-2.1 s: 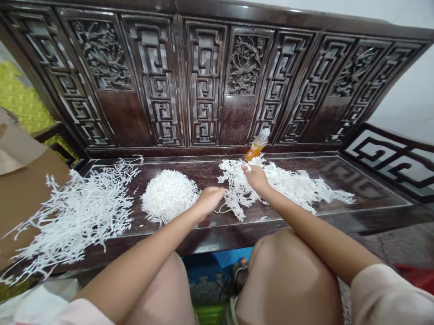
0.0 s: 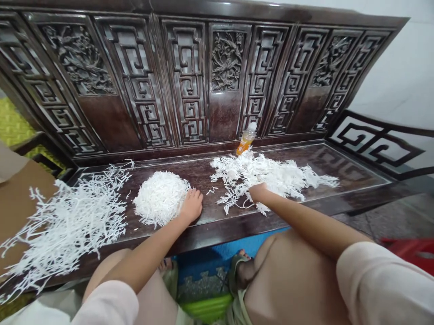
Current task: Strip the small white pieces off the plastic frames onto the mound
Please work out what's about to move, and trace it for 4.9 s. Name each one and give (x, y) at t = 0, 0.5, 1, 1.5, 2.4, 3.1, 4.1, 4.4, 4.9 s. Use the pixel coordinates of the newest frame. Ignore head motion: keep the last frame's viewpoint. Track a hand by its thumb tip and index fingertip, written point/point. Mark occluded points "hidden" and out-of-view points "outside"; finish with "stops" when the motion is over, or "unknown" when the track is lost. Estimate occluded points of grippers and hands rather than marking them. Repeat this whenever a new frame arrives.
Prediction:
white plastic branch frame with small pieces: (239, 191) (243, 193) (245, 185) (230, 196) (222, 198) (218, 196) (219, 195) (199, 199) (187, 205)
left hand: (203, 202)/(204, 195) (206, 200)/(205, 193) (217, 196)/(214, 185) (205, 193)/(198, 183) (196, 213)/(199, 202) (157, 188)/(146, 184) (161, 185)/(164, 182) (181, 192)/(185, 182) (177, 193)/(179, 185)
right hand: (255, 205)/(250, 195) (255, 205)/(255, 192) (242, 163)/(250, 160) (216, 177)/(223, 176) (200, 177)/(209, 176) (198, 178)/(205, 177) (193, 177)/(200, 179) (187, 162)/(179, 187) (183, 181)/(182, 179)

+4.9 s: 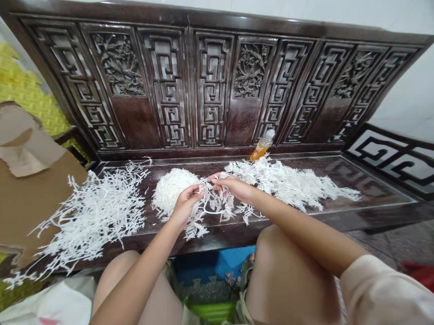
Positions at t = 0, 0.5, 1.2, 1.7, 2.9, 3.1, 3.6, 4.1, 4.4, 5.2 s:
white plastic branch frame with small pieces: (214, 204) (213, 208) (218, 213) (249, 190) (216, 210) (216, 206) (210, 202) (210, 203) (248, 192) (220, 211)
left hand: (204, 192)/(204, 184) (204, 191)/(207, 189) (201, 195)/(202, 201) (181, 186)/(182, 191) (208, 196)/(208, 203) (205, 195)/(206, 201) (200, 192)/(199, 198) (200, 191)/(199, 196) (204, 200)/(206, 205) (207, 195)/(208, 199)
right hand: (213, 180)/(209, 178) (206, 193)/(210, 196) (211, 195)/(213, 200) (235, 169)/(233, 173) (215, 193)/(212, 196) (216, 191)/(213, 192) (210, 187)/(206, 189) (208, 184)/(206, 187) (237, 168)/(235, 169) (208, 195)/(209, 200)

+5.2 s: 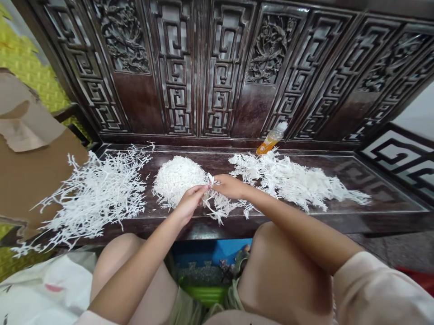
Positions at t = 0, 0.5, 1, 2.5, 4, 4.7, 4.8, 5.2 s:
white plastic branch frame with small pieces: (221, 203) (219, 209) (217, 204) (224, 195) (232, 203) (249, 192) (238, 192) (233, 192)
left hand: (209, 186)/(210, 190) (208, 191)/(208, 195) (205, 192)/(204, 196) (216, 183)/(214, 182) (218, 186)/(213, 200) (208, 176)/(206, 187) (189, 169)/(187, 176) (178, 167)/(172, 173)
right hand: (210, 186)/(211, 191) (217, 189)/(215, 192) (220, 184)/(214, 188) (215, 187)/(214, 183) (221, 185)/(222, 189) (243, 159)/(244, 166) (236, 166)/(237, 172) (224, 174)/(228, 180)

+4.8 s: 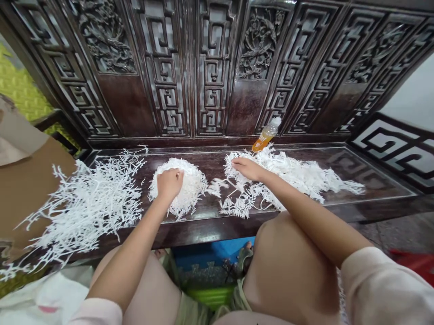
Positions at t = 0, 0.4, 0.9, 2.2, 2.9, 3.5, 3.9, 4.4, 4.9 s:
white plastic branch frame with small pieces: (236, 191) (231, 192) (230, 198) (228, 201) (224, 203) (226, 199) (229, 197) (238, 185) (224, 199)
left hand: (184, 171)/(182, 178) (172, 170)/(167, 177) (177, 172)/(171, 172) (175, 173)/(174, 174) (211, 187)/(207, 195) (212, 183)/(206, 194) (210, 180)/(206, 192) (208, 182)/(205, 196) (175, 175)/(171, 181)
right hand: (232, 165)/(234, 171) (221, 175)/(224, 180) (216, 179)/(219, 185) (214, 185)/(220, 189) (211, 185)/(216, 190) (213, 180)/(217, 185) (212, 173)/(216, 178) (233, 162)/(234, 167) (214, 180)/(219, 185)

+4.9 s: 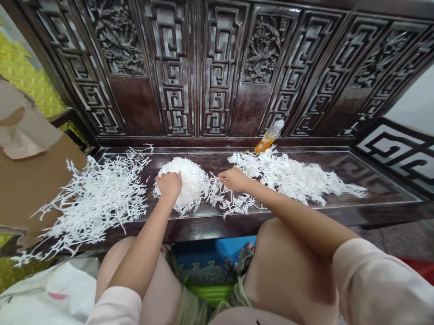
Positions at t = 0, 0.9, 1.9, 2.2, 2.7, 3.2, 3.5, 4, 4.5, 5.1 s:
white plastic branch frame with small pieces: (227, 197) (226, 200) (230, 195) (226, 196) (227, 202) (228, 202) (244, 187) (234, 190) (229, 201) (226, 204)
left hand: (180, 173)/(176, 179) (210, 183)/(209, 190) (180, 175)/(179, 172) (197, 176)/(195, 177) (212, 189)/(210, 196) (208, 188)/(206, 195) (200, 187)/(200, 194) (177, 173)/(173, 168) (216, 185)/(215, 186) (207, 186)/(207, 190)
right hand: (218, 178)/(222, 183) (214, 180)/(220, 184) (224, 176)/(228, 180) (219, 177)/(224, 181) (215, 183)/(220, 187) (215, 183)/(218, 188) (243, 169)/(246, 172) (229, 177)/(233, 181) (216, 183)/(217, 189) (216, 184)/(220, 190)

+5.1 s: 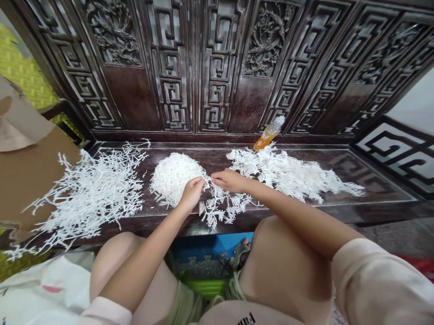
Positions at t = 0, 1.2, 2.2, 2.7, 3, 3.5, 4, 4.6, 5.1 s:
white plastic branch frame with small pieces: (222, 201) (235, 189) (219, 201) (220, 200) (221, 199) (220, 197) (220, 198) (217, 205) (233, 193)
left hand: (204, 182)/(204, 187) (179, 172)/(179, 175) (208, 184)/(206, 190) (209, 184)/(209, 186) (206, 185)/(205, 189) (207, 182)/(208, 181) (203, 182)/(202, 187) (197, 183)/(199, 187) (168, 169)/(169, 173)
right hand: (213, 181)/(217, 186) (229, 172)/(233, 173) (208, 182)/(212, 189) (209, 182)/(216, 189) (210, 181)/(217, 188) (210, 180)/(217, 187) (209, 182)/(216, 187) (209, 185)/(213, 192) (231, 168)/(234, 179)

